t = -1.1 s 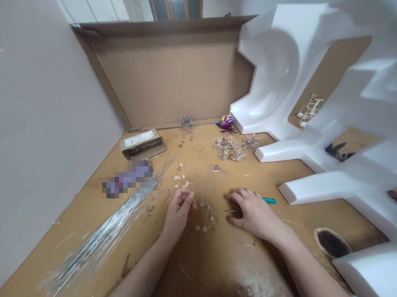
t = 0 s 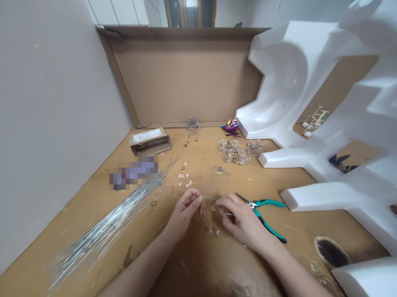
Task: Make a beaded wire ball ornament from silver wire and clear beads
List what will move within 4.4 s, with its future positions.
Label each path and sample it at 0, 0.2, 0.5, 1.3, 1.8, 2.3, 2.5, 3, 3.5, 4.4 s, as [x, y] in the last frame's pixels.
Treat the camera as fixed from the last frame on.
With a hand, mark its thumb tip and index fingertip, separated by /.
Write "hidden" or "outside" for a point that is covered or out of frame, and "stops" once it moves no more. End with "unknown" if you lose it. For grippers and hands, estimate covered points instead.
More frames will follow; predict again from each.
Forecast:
teal-handled pliers: [258, 208] [258, 208] [258, 208] [258, 208] [258, 208] [258, 208] [258, 208] [258, 208] [258, 211] [272, 198]
beaded silver wire ring: [213, 217] [214, 219] [215, 218] [216, 219] [218, 220] [214, 221] [215, 221] [215, 224] [218, 227] [214, 228]
left hand: [202, 198]/[201, 203] [205, 201]/[204, 206] [208, 203]/[207, 209] [213, 212]/[215, 216] [211, 214]/[215, 219] [213, 207]/[213, 212] [213, 208]/[214, 212] [212, 207]/[212, 211] stops
right hand: [228, 218]/[215, 208] [230, 219]/[218, 210] [226, 213]/[221, 211] [225, 213]/[223, 214] [225, 217]/[221, 214] [224, 216]/[219, 214] [226, 217]/[219, 216] [223, 218]/[220, 217] [256, 225]/[255, 204] [284, 215]/[267, 199]

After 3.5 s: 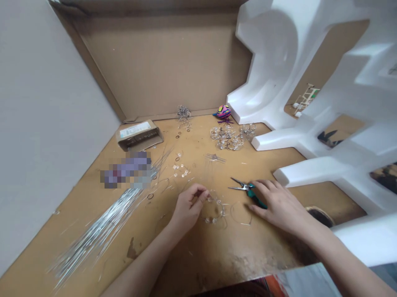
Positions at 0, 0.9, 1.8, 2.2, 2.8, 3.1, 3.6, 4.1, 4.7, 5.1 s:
teal-handled pliers: [252, 191] [265, 177] [248, 202] [248, 203] [253, 202] [254, 201] [255, 202] [252, 205] [250, 203] [242, 200]
left hand: [208, 193]/[209, 198] [205, 192]/[206, 197] [209, 197]/[211, 204] [209, 198]/[211, 204] [207, 194]/[211, 190] [201, 190]/[205, 187] [207, 197]/[211, 194] [207, 197]/[210, 197] [209, 198]/[212, 199] [209, 200]/[213, 198]
right hand: [251, 204]/[249, 185] [276, 191]/[260, 179] [267, 211]/[256, 205] [266, 211]/[257, 206] [273, 210]/[258, 207] [271, 211]/[256, 208] [267, 213]/[254, 208] [266, 214]/[250, 207] [265, 213]/[251, 198] [253, 207]/[245, 192]

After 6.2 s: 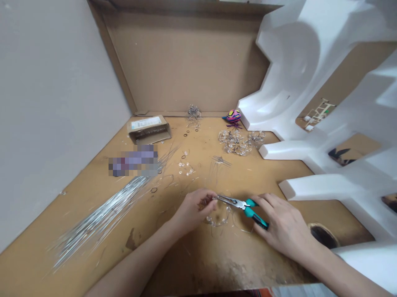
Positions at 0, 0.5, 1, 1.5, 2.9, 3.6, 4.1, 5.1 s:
teal-handled pliers: [248, 208] [249, 208] [250, 208] [252, 209] [260, 213] [264, 218] [267, 200] [240, 198]
beaded silver wire ring: [219, 212] [219, 211] [219, 211] [218, 212] [221, 235] [222, 242] [221, 225] [220, 217]
left hand: [215, 203]/[218, 201] [216, 203]/[217, 201] [215, 202]/[218, 202] [215, 201]/[218, 201] [221, 214]/[223, 217] [224, 220]/[225, 223] [221, 207]/[219, 208] [221, 200]/[217, 199]
right hand: [256, 217]/[251, 200] [258, 219]/[251, 202] [255, 214]/[252, 202] [258, 217]/[256, 204] [269, 215]/[258, 205] [281, 223]/[268, 215] [281, 209]/[269, 197] [226, 200]/[223, 202]

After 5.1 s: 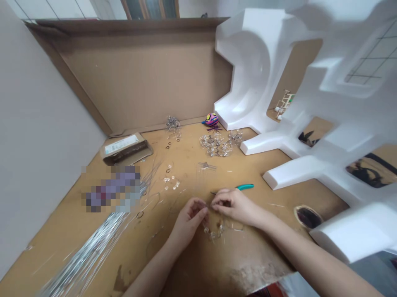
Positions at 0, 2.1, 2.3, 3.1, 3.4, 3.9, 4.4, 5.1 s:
beaded silver wire ring: [215, 224] [203, 206] [203, 206] [203, 207] [207, 208] [210, 212] stops
right hand: [215, 207]/[212, 209] [212, 167]/[210, 166] [213, 166]/[211, 165] unknown

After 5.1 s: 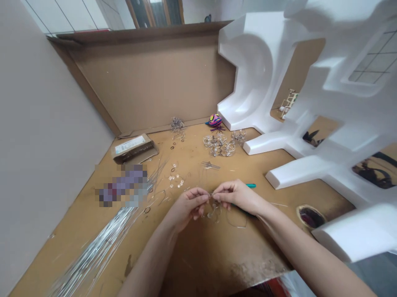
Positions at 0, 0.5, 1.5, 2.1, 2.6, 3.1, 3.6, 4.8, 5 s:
teal-handled pliers: [250, 186] [250, 186] [234, 199] [254, 189] [245, 189] [244, 190] [250, 191] [240, 195] [240, 195]
beaded silver wire ring: [213, 209] [212, 209] [211, 208] [216, 214] [217, 216] stops
right hand: [213, 196]/[213, 199] [213, 196]/[214, 198] [244, 210]/[235, 189] [260, 191]/[259, 184] [249, 181]/[243, 177] [249, 182]/[242, 179] [266, 191]/[258, 193] [244, 191]/[235, 184] [245, 190]/[235, 183]

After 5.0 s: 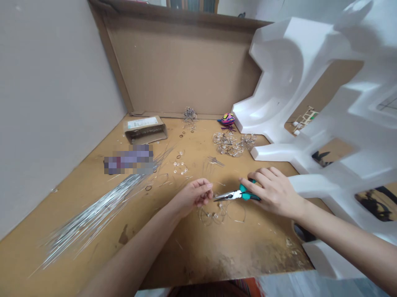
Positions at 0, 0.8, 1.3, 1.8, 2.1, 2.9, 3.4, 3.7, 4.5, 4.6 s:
left hand: [214, 185]/[209, 192] [215, 186]/[210, 192] [211, 185]/[209, 192] [212, 184]/[209, 189] [216, 191]/[213, 196] [210, 198]/[213, 196] [209, 198]/[213, 198] stops
right hand: [249, 190]/[241, 181] [247, 191]/[242, 183] [250, 201]/[241, 190] [242, 198]/[244, 187] [234, 187]/[228, 186] [224, 184]/[224, 188] [218, 195]/[216, 194] [218, 199]/[216, 199] stops

